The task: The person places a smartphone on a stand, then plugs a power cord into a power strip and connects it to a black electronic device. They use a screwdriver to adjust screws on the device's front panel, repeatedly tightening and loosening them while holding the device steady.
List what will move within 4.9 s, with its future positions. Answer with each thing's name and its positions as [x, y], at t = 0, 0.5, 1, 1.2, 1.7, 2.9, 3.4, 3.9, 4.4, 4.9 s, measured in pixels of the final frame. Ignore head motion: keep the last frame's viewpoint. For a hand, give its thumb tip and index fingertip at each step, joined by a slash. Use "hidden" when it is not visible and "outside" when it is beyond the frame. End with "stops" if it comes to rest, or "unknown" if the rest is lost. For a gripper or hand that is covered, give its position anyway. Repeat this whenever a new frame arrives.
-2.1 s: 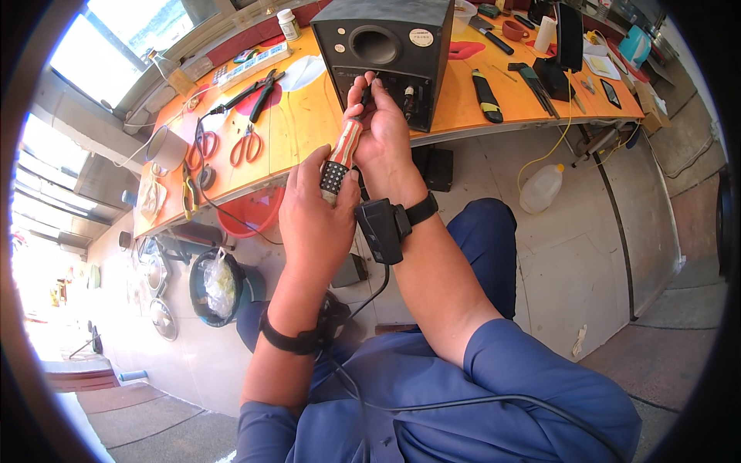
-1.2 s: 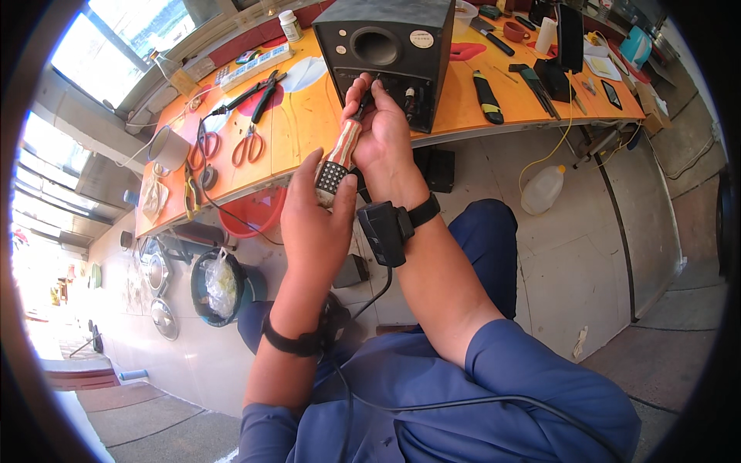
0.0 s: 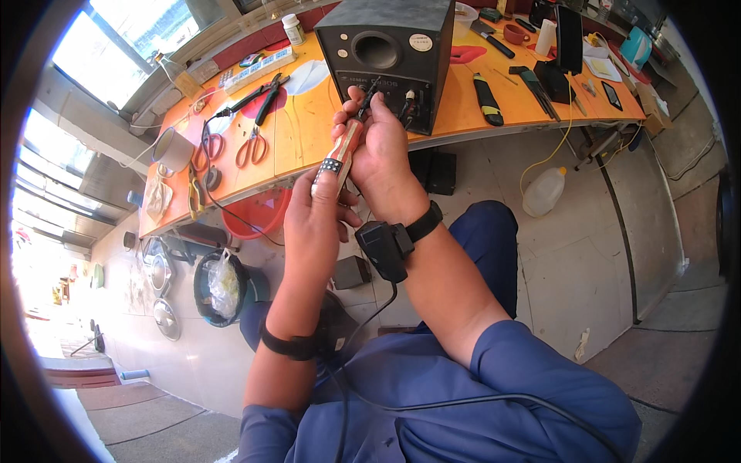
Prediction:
left hand: [338, 176]/[329, 169] [345, 183]/[320, 158] [340, 180]/[334, 167] [345, 180]/[320, 162] [334, 178]/[334, 174] [348, 184]/[331, 167] [350, 184]/[328, 164] [343, 176]/[338, 170] [351, 177]/[325, 152] [342, 175]/[338, 165]

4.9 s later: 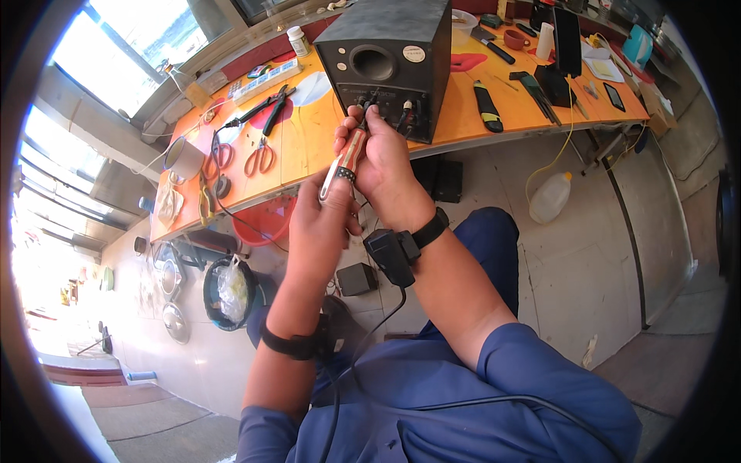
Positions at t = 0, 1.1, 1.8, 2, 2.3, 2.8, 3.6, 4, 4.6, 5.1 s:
left hand: [342, 183]/[339, 174] [344, 179]/[344, 175] [345, 180]/[341, 168] [350, 183]/[327, 154] [343, 176]/[339, 172] [345, 178]/[327, 157] [330, 171]/[343, 170] [349, 176]/[330, 161] [343, 174]/[347, 169] [346, 175]/[348, 170]

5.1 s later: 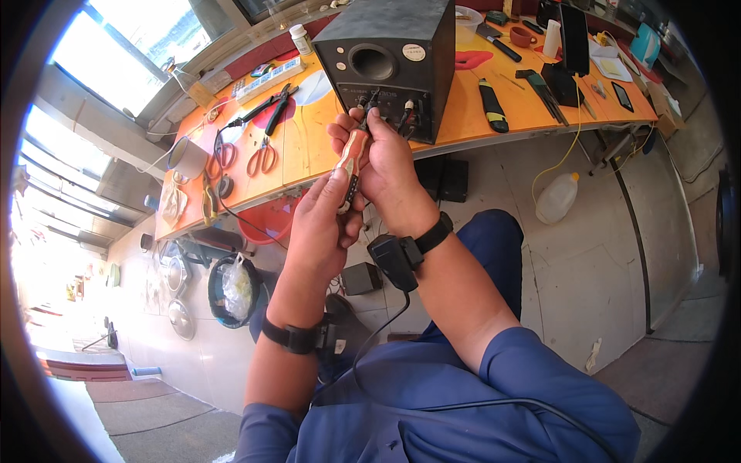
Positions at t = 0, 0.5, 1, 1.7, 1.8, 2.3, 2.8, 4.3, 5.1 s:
screwdriver with stars-and-stripes handle: [353, 152] [352, 152] [353, 162] [397, 166] [397, 165] [395, 165] [393, 164] [411, 163] [409, 157]
left hand: [346, 177]/[348, 172] [352, 180]/[345, 167] [354, 192]/[352, 182] [373, 187]/[399, 189] [373, 186]/[398, 190] [370, 186]/[395, 192] [359, 183]/[407, 182] [383, 184]/[417, 190] [418, 189]/[393, 171]
right hand: [376, 110]/[353, 114] [375, 109]/[353, 113] [376, 118]/[354, 123] [417, 118]/[396, 123] [417, 118]/[396, 123] [416, 117]/[395, 123] [414, 115]/[395, 123] [429, 120]/[400, 125] [429, 118]/[398, 125]

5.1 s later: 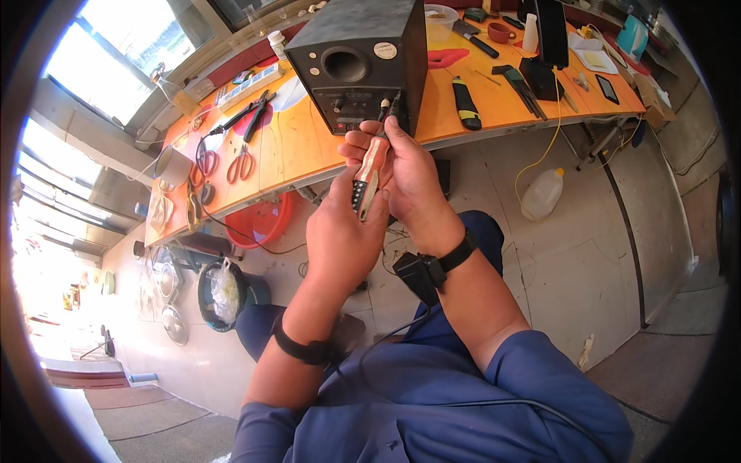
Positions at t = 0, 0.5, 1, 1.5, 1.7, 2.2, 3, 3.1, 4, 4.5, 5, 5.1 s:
screwdriver with stars-and-stripes handle: [374, 160] [384, 160] [382, 160] [375, 158] [367, 160] [364, 166] stops
left hand: [381, 191]/[358, 174] [361, 176]/[388, 178] [359, 180]/[386, 180] [356, 177]/[381, 174] [348, 175]/[367, 173] [364, 191]/[351, 171] [358, 180]/[371, 172] [367, 187]/[361, 170] [344, 183]/[360, 171] [336, 180]/[347, 166] [367, 189]/[349, 162] [347, 185]/[345, 166]
right hand: [394, 119]/[364, 127] [476, 23]/[457, 27] outside outside outside outside outside outside outside outside outside outside

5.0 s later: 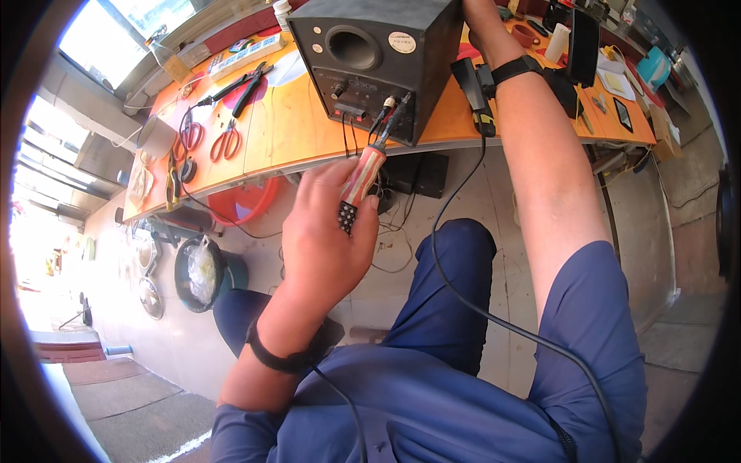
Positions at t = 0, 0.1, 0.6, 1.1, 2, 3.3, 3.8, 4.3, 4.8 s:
left hand: [366, 193]/[348, 158] [343, 187]/[343, 161] [375, 206]/[365, 159] [365, 196]/[354, 159] [368, 197]/[357, 164] [363, 191]/[367, 172] [378, 200]/[361, 159] [342, 183]/[378, 174] [377, 200]/[362, 164]

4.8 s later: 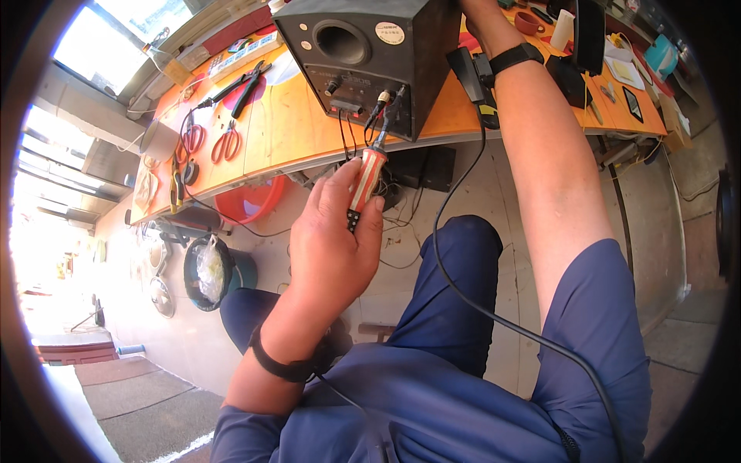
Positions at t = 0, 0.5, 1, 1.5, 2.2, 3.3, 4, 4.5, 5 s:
screwdriver with stars-and-stripes handle: [369, 170] [330, 209] [227, 272] [232, 286] [224, 280] [323, 267] [322, 263] [322, 255] [341, 202]
left hand: [373, 199]/[357, 163] [328, 243]/[313, 214] [239, 290]/[224, 276] [242, 305]/[225, 292] [240, 300]/[225, 284] [317, 295]/[319, 270] [310, 287]/[322, 267] [305, 273]/[325, 256] [320, 220]/[339, 207]
right hand: outside outside [239, 27]/[243, 14] [239, 114]/[237, 111] [238, 188]/[238, 185] [357, 195]/[351, 194] [356, 193]/[349, 192] [355, 184]/[348, 184] [372, 135]/[362, 136]

